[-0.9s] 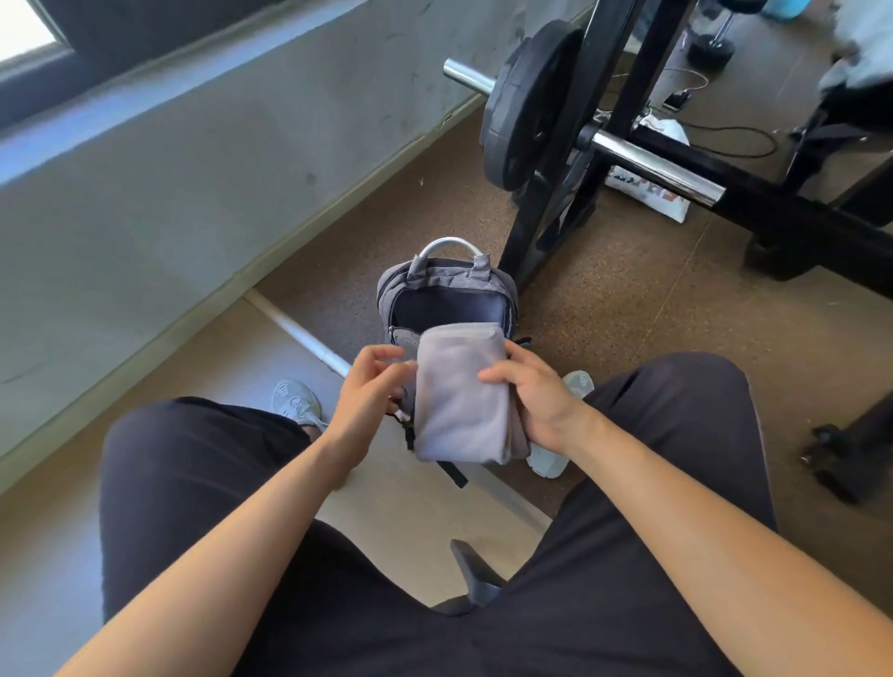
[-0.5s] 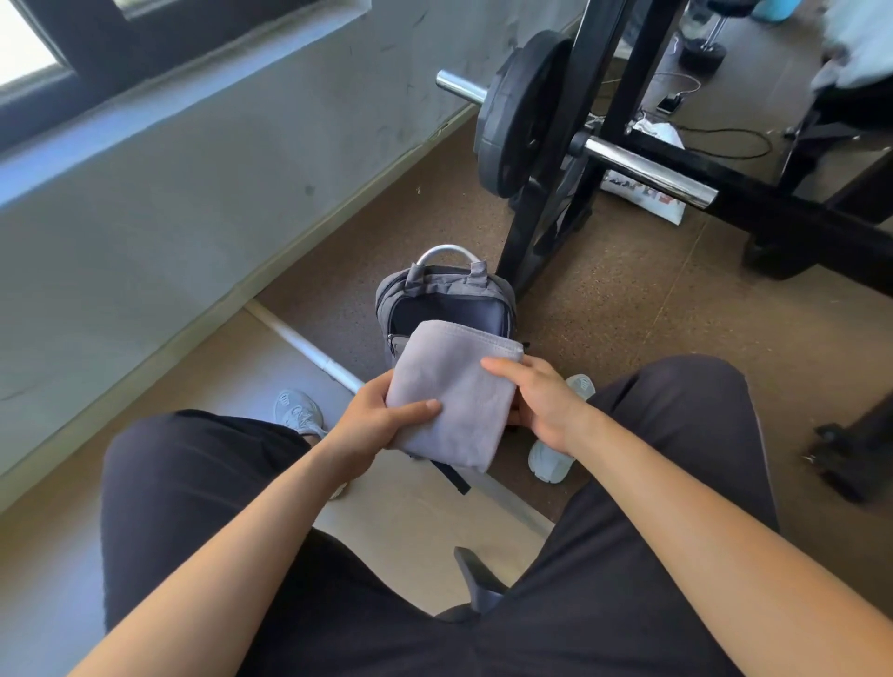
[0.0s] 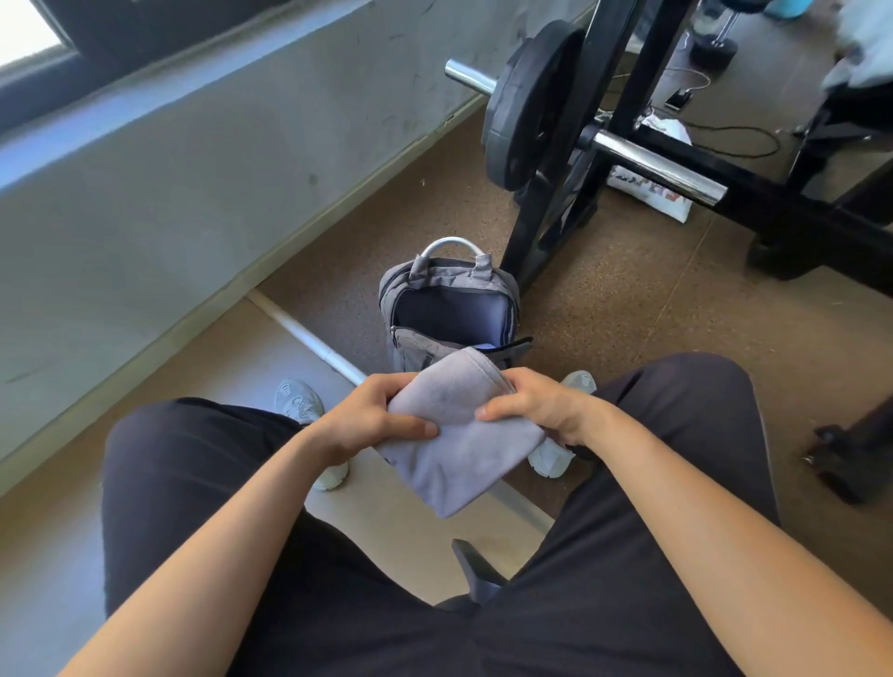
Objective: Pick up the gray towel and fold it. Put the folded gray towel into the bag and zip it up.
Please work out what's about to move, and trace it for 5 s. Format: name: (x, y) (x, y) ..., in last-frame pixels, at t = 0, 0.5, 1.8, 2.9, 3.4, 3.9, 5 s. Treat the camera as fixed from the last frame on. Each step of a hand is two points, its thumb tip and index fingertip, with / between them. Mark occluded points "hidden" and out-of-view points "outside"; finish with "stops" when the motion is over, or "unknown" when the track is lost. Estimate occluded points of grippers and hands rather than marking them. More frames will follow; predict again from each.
gray towel: (458, 430) (461, 371) (460, 354) (452, 342) (458, 330) (448, 335) (456, 342)
gray backpack with metal handle: (449, 324) (449, 324) (449, 324) (446, 309) (450, 309) (441, 301) (442, 313)
left hand: (439, 425)/(447, 395) (415, 379)/(421, 350) (444, 359)/(439, 333) (420, 335)/(434, 271) (417, 330)/(434, 282) (403, 355)/(434, 336) (411, 374)/(427, 352)
right hand: (473, 416)/(463, 405) (491, 367)/(480, 335) (479, 365)/(471, 329) (480, 338)/(463, 324) (488, 336)/(472, 316) (462, 366)/(429, 346) (466, 374)/(461, 334)

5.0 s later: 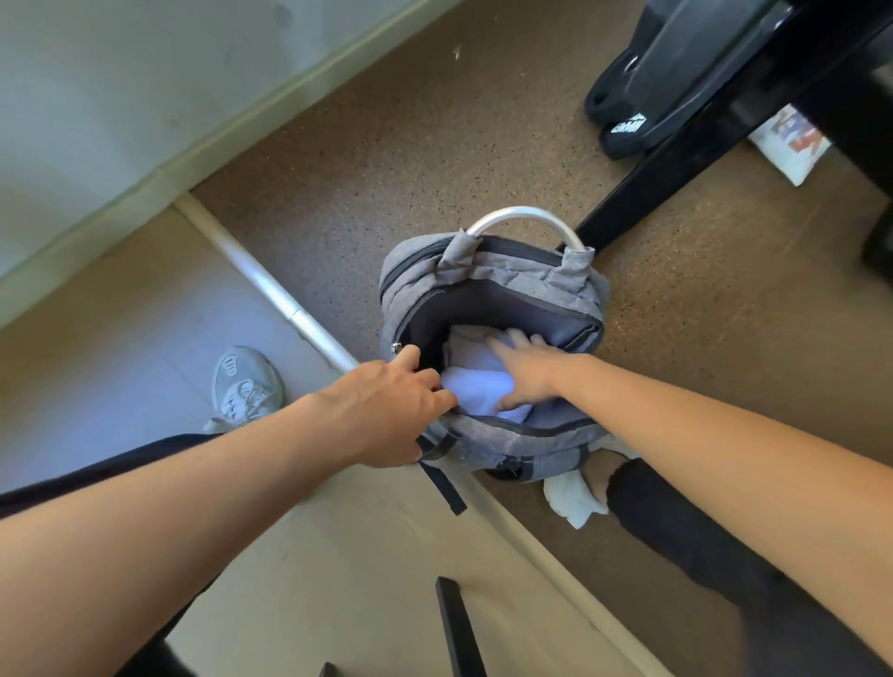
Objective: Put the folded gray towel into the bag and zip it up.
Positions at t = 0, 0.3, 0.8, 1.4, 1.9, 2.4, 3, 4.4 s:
gray backpack with metal handle: (494, 357) (491, 356) (493, 348) (491, 347) (490, 339) (496, 335) (510, 344) (522, 342)
left hand: (421, 441)/(449, 395) (417, 422)/(446, 389) (395, 323)/(382, 335) (399, 336)/(374, 355) (365, 324)/(359, 343) (393, 303)/(372, 328) (446, 308)/(419, 318) (535, 345)/(517, 303)
right hand: (496, 408)/(493, 335) (490, 422)/(489, 383) (481, 413)/(470, 399) (483, 381)/(478, 373) (502, 325)/(500, 329) (504, 332)/(502, 329) (421, 314)/(425, 301) (579, 312)/(585, 335)

